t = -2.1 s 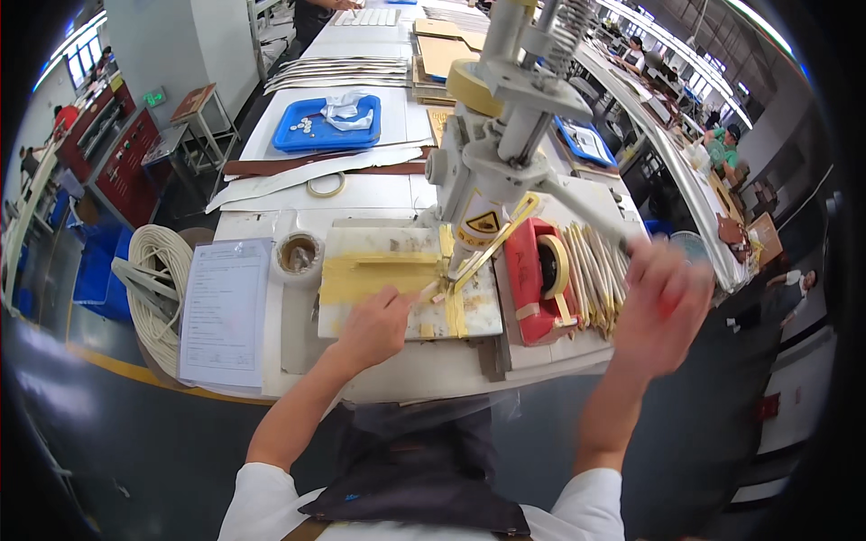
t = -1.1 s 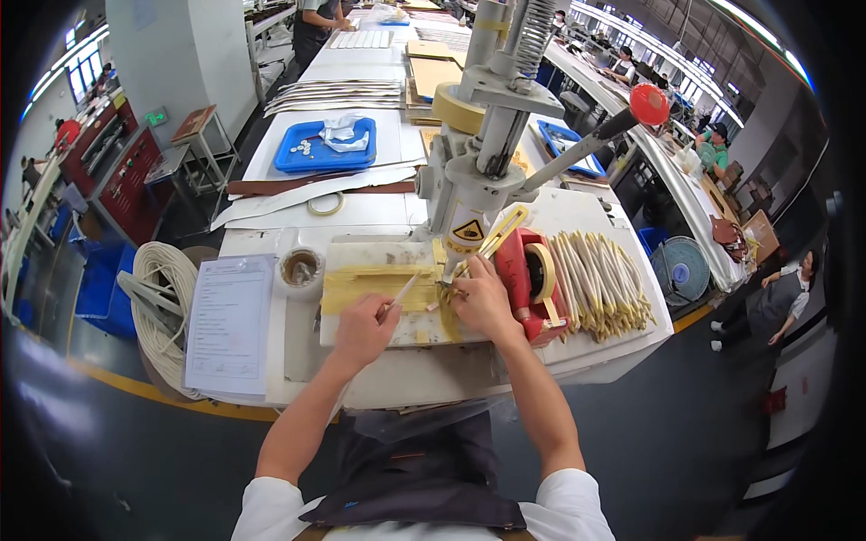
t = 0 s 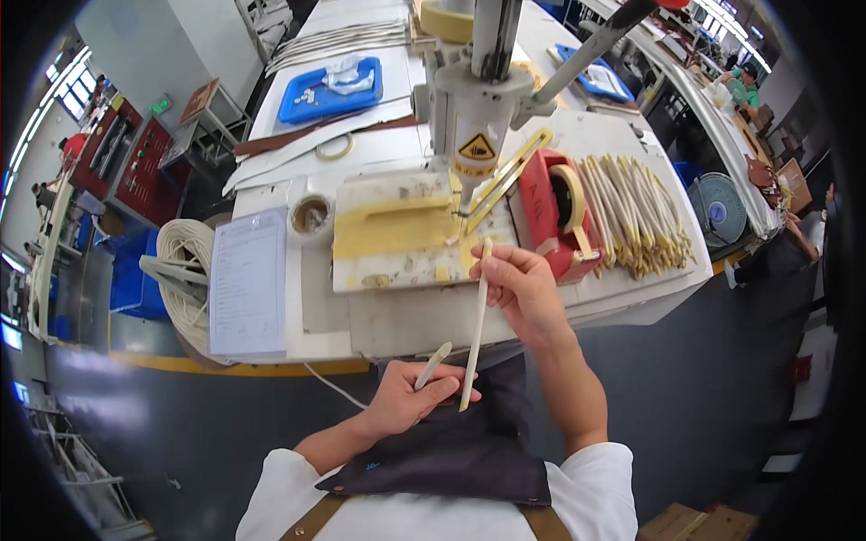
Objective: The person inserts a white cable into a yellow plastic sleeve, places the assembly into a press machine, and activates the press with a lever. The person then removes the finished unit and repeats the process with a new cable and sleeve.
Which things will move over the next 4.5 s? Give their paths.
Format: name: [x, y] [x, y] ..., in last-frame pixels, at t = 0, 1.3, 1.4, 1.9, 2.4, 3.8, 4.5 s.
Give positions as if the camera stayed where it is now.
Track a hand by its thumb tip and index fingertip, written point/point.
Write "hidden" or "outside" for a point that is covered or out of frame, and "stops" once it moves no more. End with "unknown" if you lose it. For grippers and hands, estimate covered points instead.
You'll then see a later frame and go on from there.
long white cable: [424, 377] [406, 324] [407, 317] [414, 341] [357, 269] [382, 325] [436, 336]
short white cable piece with yellow tips: [478, 325] [659, 200] [659, 200] hidden hidden hidden hidden
small strip of yellow tape: hidden hidden hidden hidden hidden [572, 235] [577, 258]
left hand: [453, 381]/[471, 372] [396, 331]/[411, 328] [401, 323]/[414, 322] [410, 349]/[414, 346] [326, 280]/[324, 275] [380, 334]/[383, 335] [423, 349]/[428, 347]
right hand: [487, 262]/[472, 252] [680, 213]/[683, 213] [679, 218]/[680, 215] [466, 329]/[463, 316] [453, 265]/[455, 258] [580, 236]/[581, 236] [597, 260]/[584, 263]

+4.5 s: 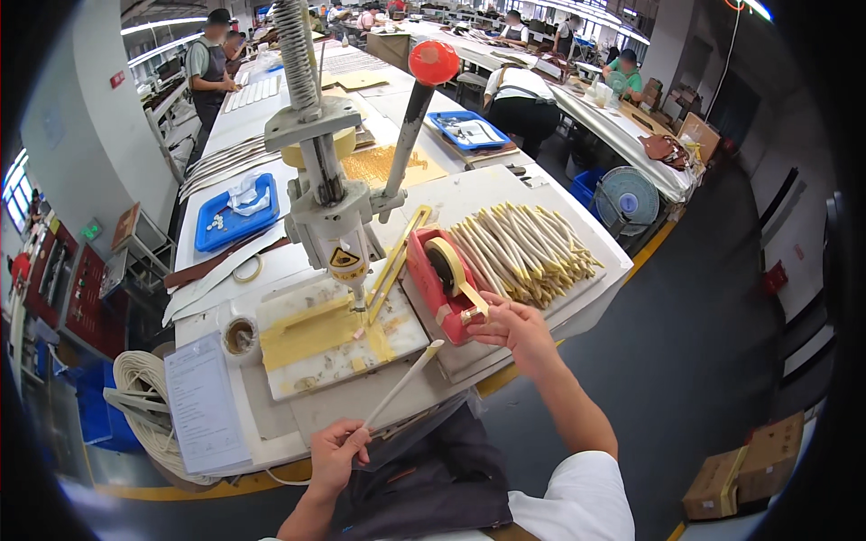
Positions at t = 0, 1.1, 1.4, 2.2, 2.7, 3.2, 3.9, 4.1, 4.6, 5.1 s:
long white cable: [372, 417] [374, 401] [382, 409] [394, 415] [398, 435] [405, 436] [417, 432] [405, 428] [413, 431] [422, 434]
small strip of yellow tape: [474, 312] hidden hidden hidden [395, 439] [409, 430] [427, 419] [420, 428] [419, 428] [428, 428]
left hand: [364, 431]/[370, 428] [375, 408]/[376, 399] [382, 415]/[379, 401] [388, 422]/[385, 409] [392, 438]/[389, 436] [405, 443]/[400, 441] [417, 436]/[426, 432] [405, 434]/[404, 416] [424, 438]/[414, 429] [415, 425]/[424, 452]
right hand: [492, 308]/[482, 314] [396, 422]/[408, 420] [393, 413]/[405, 415] [402, 419]/[412, 419] [405, 443]/[409, 431] [414, 423]/[406, 420] [428, 417]/[419, 397] [435, 425]/[418, 414] stops

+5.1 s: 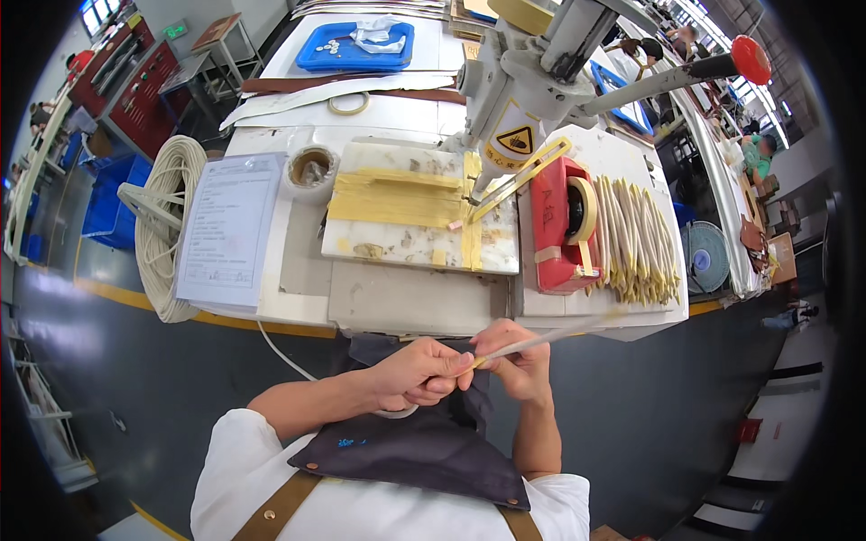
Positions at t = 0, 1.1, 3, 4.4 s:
long white cable: [467, 365] [458, 357] [439, 227] [440, 226]
small strip of yellow tape: [476, 362] [465, 353] [466, 216] [460, 216]
left hand: [468, 353]/[461, 386] [454, 354]/[457, 377] [409, 249]/[419, 234] [422, 243]/[434, 229]
right hand: [476, 361]/[480, 345] [491, 349]/[473, 350] [493, 198]/[504, 187] [481, 198]/[490, 186]

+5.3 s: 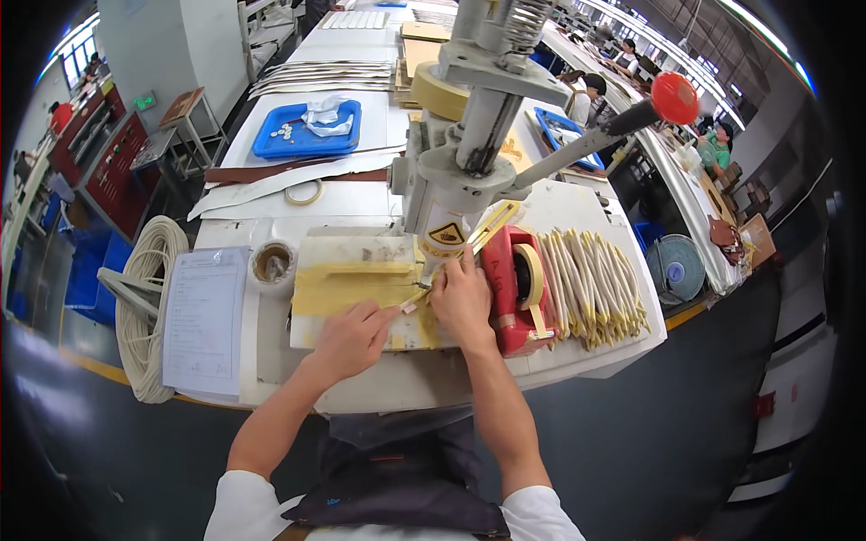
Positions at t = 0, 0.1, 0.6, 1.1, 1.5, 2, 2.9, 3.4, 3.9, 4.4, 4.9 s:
long white cable: [403, 308] [405, 307] [405, 311] [405, 308] [407, 307] [400, 307] [378, 300] [364, 295] [362, 299] [364, 302] [369, 301]
short white cable piece with yellow tips: hidden hidden hidden hidden hidden [468, 251] [468, 251] [474, 238] [464, 243] [538, 345] [635, 274]
left hand: [385, 328]/[396, 313] [386, 327]/[396, 312] [391, 327]/[401, 311] [391, 326]/[399, 310] [389, 324]/[399, 311] [389, 324]/[399, 310] [379, 312]/[375, 294] [369, 306]/[365, 296] [368, 306]/[363, 299] [370, 310]/[362, 309] [376, 310]/[367, 306]
right hand: [441, 277]/[448, 264] [442, 276]/[448, 265] [445, 275]/[450, 265] [443, 280]/[452, 270] [444, 279]/[447, 263] [712, 72]/[659, 52] [669, 62]/[631, 57] [425, 302]/[425, 272] [425, 293]/[424, 281] [561, 366]/[576, 366] [642, 292]/[644, 290]

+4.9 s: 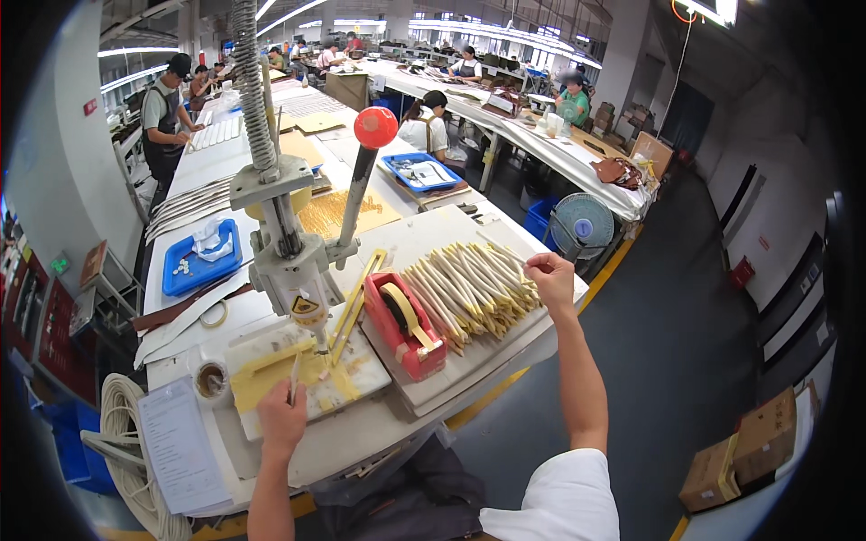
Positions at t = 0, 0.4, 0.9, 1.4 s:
long white cable: [294, 383] [290, 379] [349, 447] [290, 443]
left hand: [302, 388]/[295, 388] [296, 387]/[292, 390] [345, 456]/[345, 445] [281, 459]/[271, 450]
right hand: [526, 265]/[527, 262] [521, 277]/[520, 270] [373, 447]/[357, 429] [363, 418]/[361, 408]

